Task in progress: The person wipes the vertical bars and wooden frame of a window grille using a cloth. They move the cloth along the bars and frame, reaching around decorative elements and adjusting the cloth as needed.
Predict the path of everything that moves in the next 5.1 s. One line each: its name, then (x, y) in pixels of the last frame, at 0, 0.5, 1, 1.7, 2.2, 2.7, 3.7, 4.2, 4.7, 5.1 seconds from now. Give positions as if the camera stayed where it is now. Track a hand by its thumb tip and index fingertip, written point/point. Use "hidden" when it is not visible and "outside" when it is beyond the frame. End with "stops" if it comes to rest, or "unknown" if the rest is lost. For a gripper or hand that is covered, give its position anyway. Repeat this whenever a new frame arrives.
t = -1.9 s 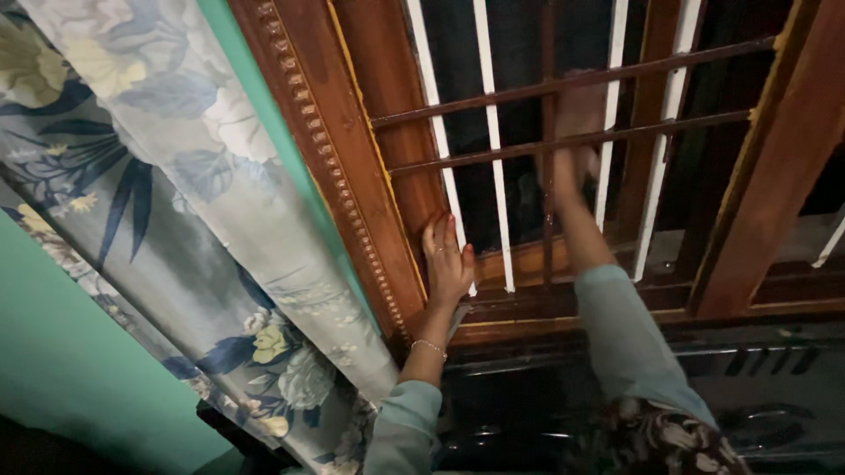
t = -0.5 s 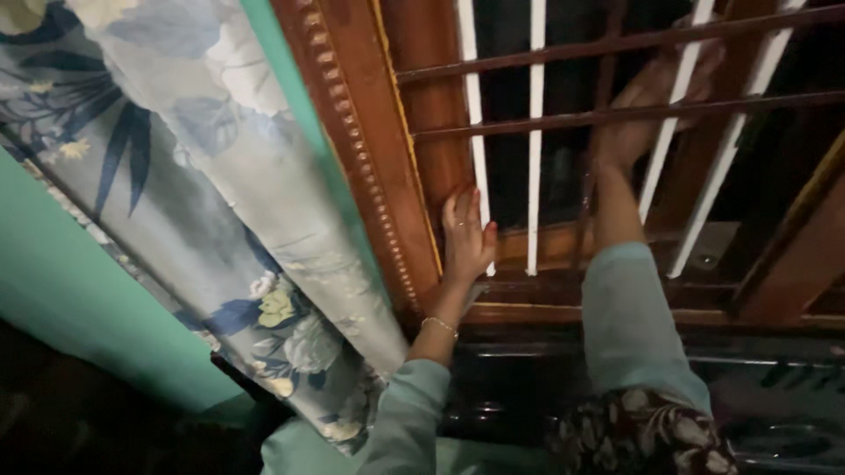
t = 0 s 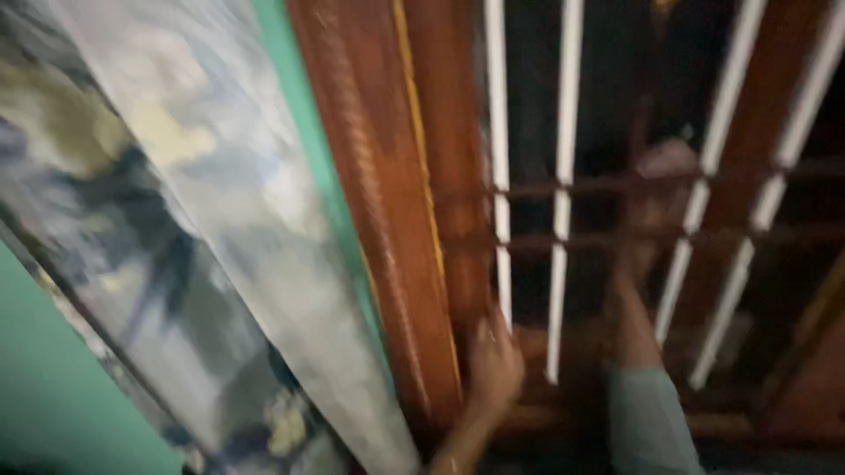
pink patterned cloth: (664, 169) (611, 395) (663, 286) (637, 300) (610, 315) (579, 297) (638, 291) (629, 289) (576, 299) (578, 258)
left hand: (509, 334)/(491, 300) (521, 420)/(509, 389) (527, 350)/(513, 325) (534, 340)/(518, 328) (527, 348)/(515, 335) (508, 333)/(505, 330) (504, 282)/(527, 316) (498, 279)/(514, 311) (495, 281)/(515, 315) (495, 282)/(521, 317)
right hand: (564, 278)/(554, 270) (652, 422)/(637, 396) (674, 269)/(657, 267) (618, 286)/(610, 287) (628, 278)/(617, 286) (589, 298)/(575, 294) (637, 285)/(637, 278) (638, 265)/(622, 269) (599, 258)/(573, 275) (616, 218)/(584, 228)

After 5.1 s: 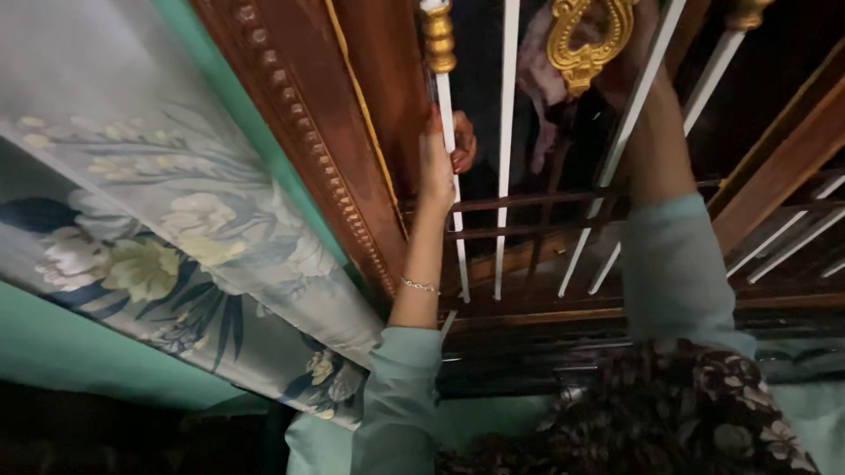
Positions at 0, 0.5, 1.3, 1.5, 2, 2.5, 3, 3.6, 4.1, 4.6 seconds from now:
pink patterned cloth: (541, 69) (546, 132) (511, 111) (508, 109) (502, 75) (464, 179) (459, 73) (465, 171) (469, 185) (461, 103)
left hand: (429, 106)/(460, 148) (424, 107)/(458, 147) (434, 100)/(476, 113) (465, 105)/(485, 87) (400, 96)/(461, 82) (410, 155)/(423, 137) (377, 97)/(408, 56) (435, 146)/(470, 176) (468, 160)/(466, 191) (385, 61)/(423, 61)
right hand: (599, 7)/(557, 23) (555, 74)/(544, 81) (561, 100)/(538, 97) (573, 77)/(548, 111) (591, 47)/(567, 57) (579, 54)/(557, 69) (598, 47)/(565, 53) (610, 59)/(571, 53) (616, 78)/(564, 76) (611, 83)/(566, 67)

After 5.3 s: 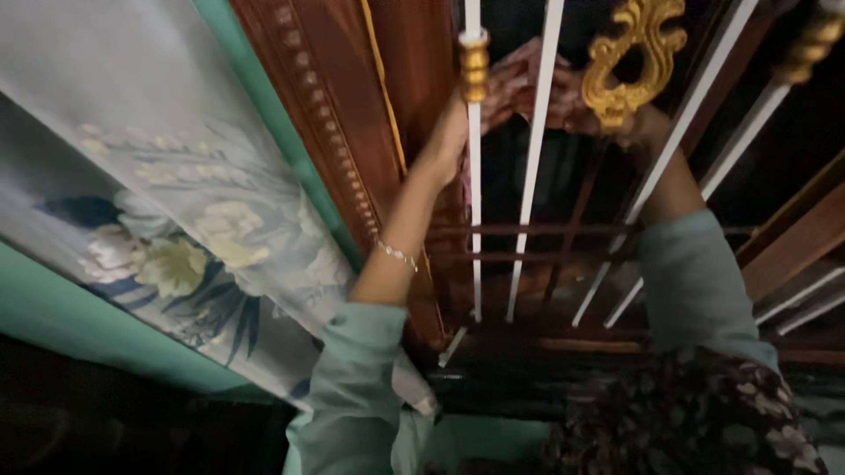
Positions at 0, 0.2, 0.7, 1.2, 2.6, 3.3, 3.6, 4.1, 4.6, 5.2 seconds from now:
pink patterned cloth: (526, 77) (535, 60) (693, 55) (589, 9) outside (761, 1) outside outside (837, 35) (731, 51)
left hand: (489, 88)/(497, 86) (463, 66)/(496, 61) (453, 91)/(494, 110) (453, 89)/(491, 113) (456, 103)/(495, 121) (460, 95)/(494, 107) (455, 94)/(491, 107) (454, 97)/(488, 111) (456, 95)/(489, 111) (463, 96)/(494, 113)
right hand: (578, 128)/(533, 75) (618, 119)/(547, 52) (682, 8)/outside (639, 19)/outside outside (749, 28)/outside (735, 40)/outside outside outside outside

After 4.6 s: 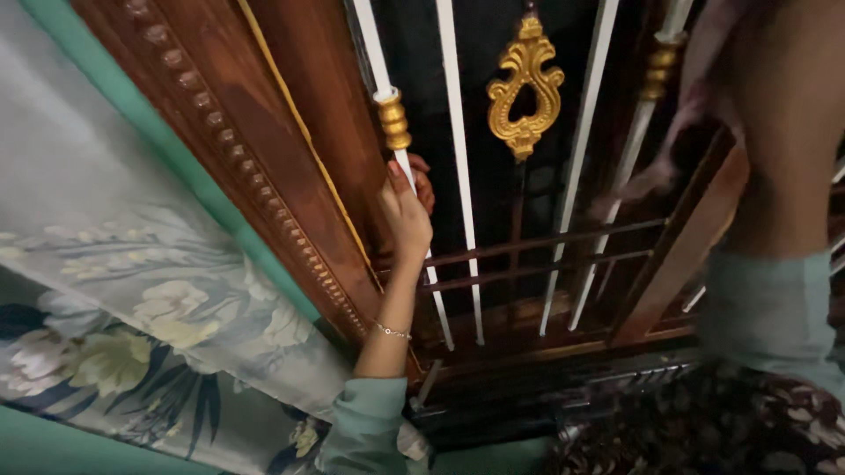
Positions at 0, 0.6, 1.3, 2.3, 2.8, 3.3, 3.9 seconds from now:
pink patterned cloth: (700, 73) (624, 89) hidden hidden hidden hidden (558, 54)
right hand: (731, 28)/(743, 21) (701, 8)/(708, 13) outside outside (639, 0)/(620, 11) unknown

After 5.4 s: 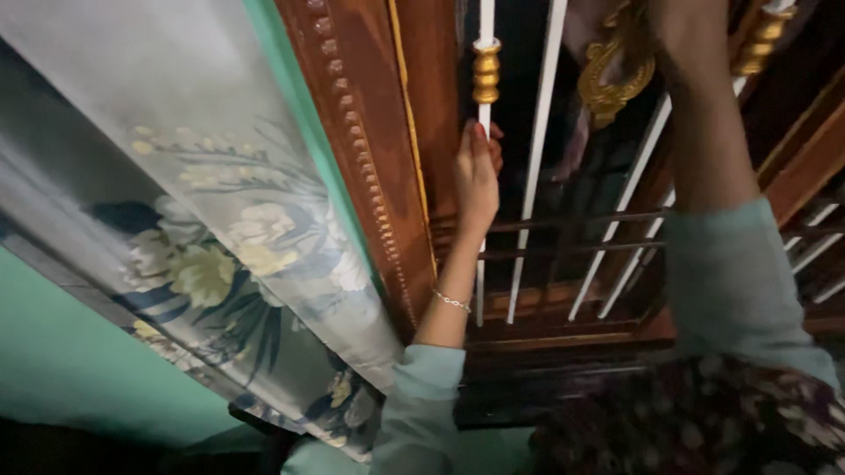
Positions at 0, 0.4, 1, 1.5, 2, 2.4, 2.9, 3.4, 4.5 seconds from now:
pink patterned cloth: hidden (592, 60) (570, 121) (553, 71) (520, 12) (543, 19) (514, 6) outside outside
left hand: (473, 127)/(497, 139) (480, 129)/(503, 140) (478, 135)/(499, 149) (475, 126)/(496, 138) (471, 124)/(495, 139) (480, 40)/(506, 28) (468, 43)/(456, 15) outside/(475, 1) outside

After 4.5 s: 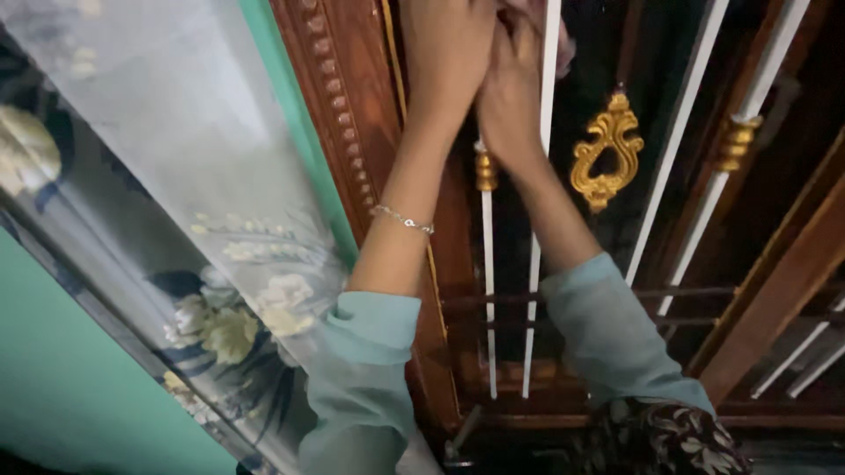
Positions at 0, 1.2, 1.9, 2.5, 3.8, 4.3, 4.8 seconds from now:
pink patterned cloth: (548, 29) outside (540, 23) (724, 126) (614, 317) (612, 282) (627, 296)
left hand: outside outside outside (530, 160)/(527, 145) (549, 321)/(521, 285) (542, 325)/(549, 284) (531, 208)/(540, 163)
right hand: (480, 51)/(489, 8) (505, 26)/outside (503, 98)/(552, 30) (741, 138)/(765, 121) (639, 298)/(612, 323) (635, 284)/(615, 271) (632, 287)/(630, 283)

